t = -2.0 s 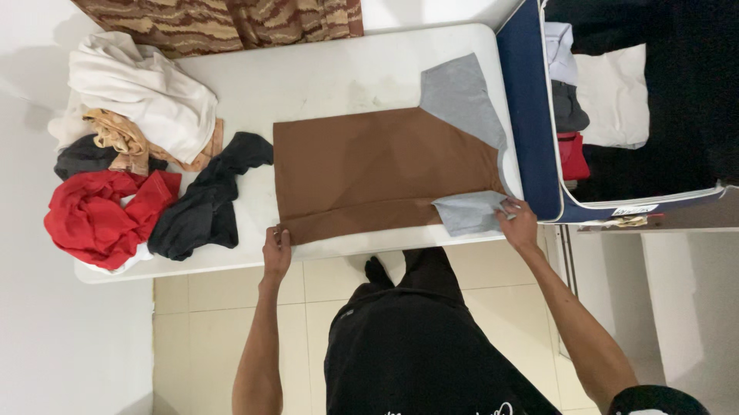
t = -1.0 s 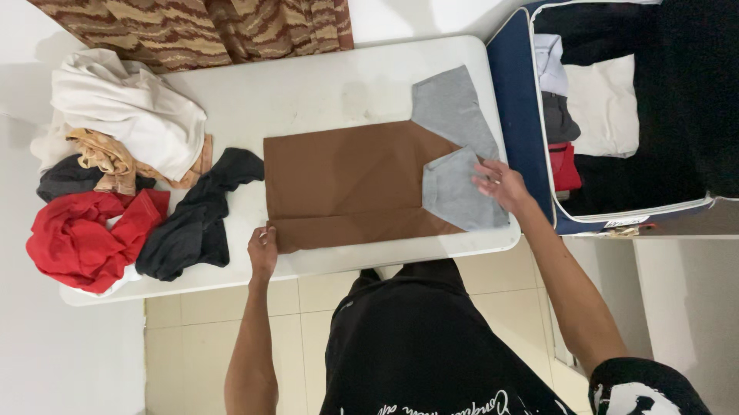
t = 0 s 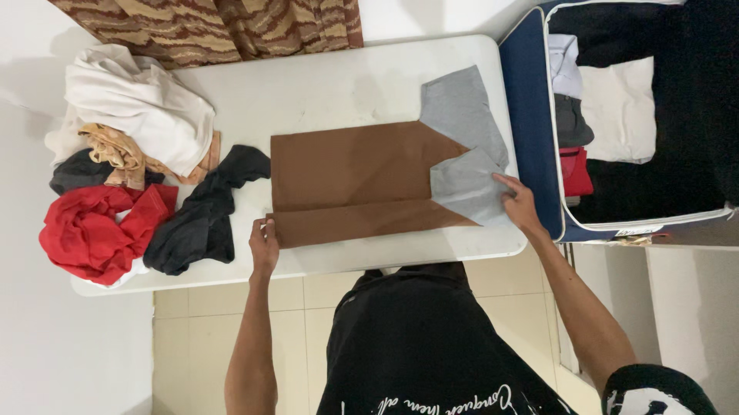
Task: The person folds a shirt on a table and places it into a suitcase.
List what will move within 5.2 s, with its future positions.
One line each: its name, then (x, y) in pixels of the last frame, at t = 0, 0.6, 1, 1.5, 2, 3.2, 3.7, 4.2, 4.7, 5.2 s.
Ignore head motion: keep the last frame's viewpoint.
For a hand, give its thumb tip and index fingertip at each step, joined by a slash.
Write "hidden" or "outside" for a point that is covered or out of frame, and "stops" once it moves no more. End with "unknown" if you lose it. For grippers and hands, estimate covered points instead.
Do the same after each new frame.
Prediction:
brown T-shirt with gray sleeves: (389, 179) (389, 181) (387, 180) (386, 192) stops
left hand: (270, 221)/(270, 224) (284, 243)/(289, 228) (277, 243)/(283, 221) (282, 247)/(292, 232) (276, 241)/(280, 218) (278, 241)/(270, 216) (284, 245)/(272, 224) (352, 241)/(343, 219) (321, 244)/(302, 224) (319, 242)/(300, 226)
right hand: (506, 198)/(494, 175) (506, 213)/(506, 201) (519, 208)/(508, 194) (492, 210)/(492, 194) (505, 203)/(492, 176) (519, 226)/(504, 201) (497, 230)/(503, 208) (381, 247)/(384, 221) (461, 243)/(473, 218) (491, 236)/(498, 222)

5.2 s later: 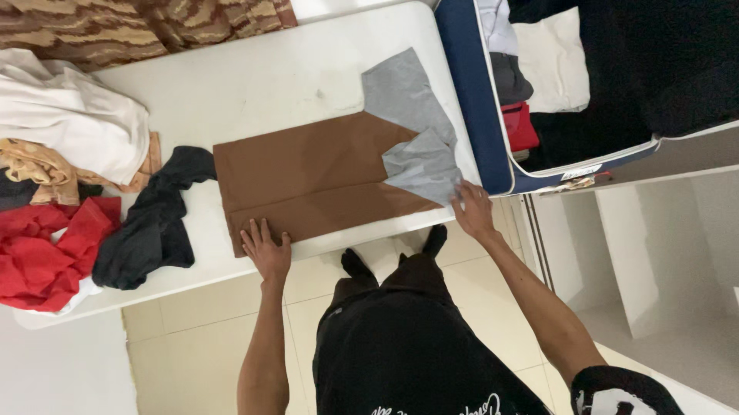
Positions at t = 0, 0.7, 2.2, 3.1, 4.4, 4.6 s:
left hand: (286, 235)/(263, 221) (381, 177)/(378, 174) (399, 159)/(389, 161) (393, 156)/(393, 155) (403, 203)/(403, 188) (401, 207)/(400, 189)
right hand: (455, 201)/(460, 186) (454, 151)/(451, 148) (441, 145)/(445, 136) (441, 134)/(437, 133) (458, 189)/(453, 170) (458, 187)/(454, 168)

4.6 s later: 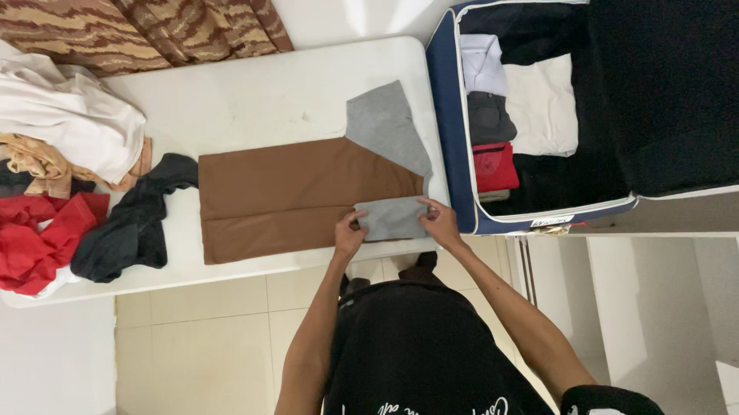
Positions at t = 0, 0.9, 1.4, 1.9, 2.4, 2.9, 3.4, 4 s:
left hand: (365, 231)/(367, 213) (362, 235)/(361, 209) (358, 240)/(363, 214) (360, 239)/(363, 211) (323, 244)/(312, 222) (238, 248)/(220, 232) (230, 258)/(214, 242) (262, 256)/(249, 234)
right hand: (420, 218)/(419, 199) (424, 224)/(426, 197) (386, 229)/(375, 211) (391, 233)/(402, 200) (396, 223)/(404, 198) (412, 224)/(424, 204) (418, 222)/(432, 213) (406, 230)/(417, 214)

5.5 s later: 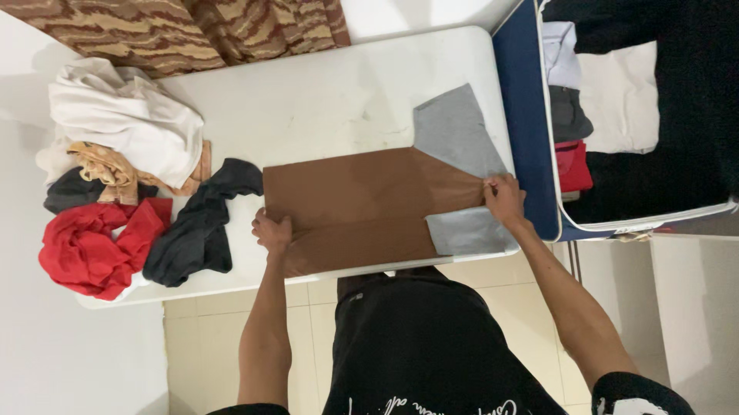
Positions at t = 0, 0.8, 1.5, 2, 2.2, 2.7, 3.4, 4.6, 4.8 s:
brown T-shirt with gray sleeves: (389, 206) (391, 206) (388, 207) (383, 215) (389, 230) stops
left hand: (287, 219)/(260, 209) (284, 187)/(272, 185) (264, 183)/(266, 183) (259, 201)/(259, 202) (272, 230)/(268, 229) (274, 239)/(271, 231) (287, 246)/(279, 234) (265, 238)/(263, 237) (269, 226)/(258, 232)
right hand: (486, 186)/(486, 182) (482, 145)/(488, 144) (490, 130)/(485, 130) (495, 148)/(493, 148) (505, 188)/(503, 186) (507, 206)/(512, 204) (486, 206)/(500, 196) (502, 193)/(510, 184) (498, 191)/(509, 187)

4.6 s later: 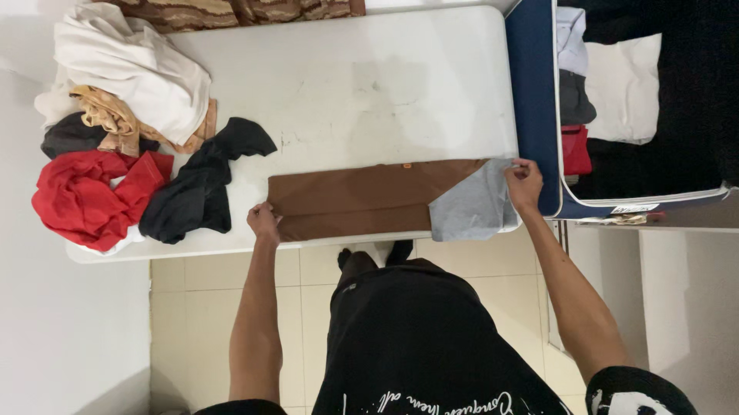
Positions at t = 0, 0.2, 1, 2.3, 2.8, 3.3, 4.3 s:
left hand: (269, 202)/(266, 201) (274, 190)/(261, 196) (284, 199)/(282, 185) (284, 202)/(271, 183) (382, 204)/(376, 179) (322, 204)/(302, 185) (308, 196)/(281, 180)
right hand: (507, 167)/(515, 160) (503, 166)/(513, 163) (500, 175)/(504, 156) (496, 174)/(507, 156) (401, 208)/(394, 181) (454, 187)/(465, 162) (459, 184)/(473, 160)

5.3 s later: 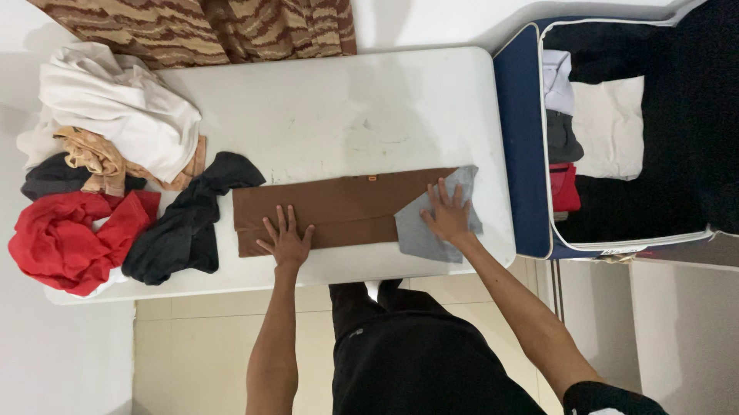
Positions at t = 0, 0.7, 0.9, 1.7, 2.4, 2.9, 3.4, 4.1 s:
left hand: (313, 227)/(290, 206) (348, 242)/(335, 225) (383, 244)/(375, 228) (396, 241)/(404, 228) (403, 207)/(394, 207) (400, 194)/(397, 190) (401, 202)/(406, 184) (395, 204)/(396, 179)
right hand: (422, 213)/(431, 186) (457, 195)/(467, 178) (445, 219)/(449, 206) (456, 228)/(459, 220) (469, 202)/(457, 195) (455, 192)/(460, 195) (461, 192)/(455, 176) (458, 196)/(458, 172)

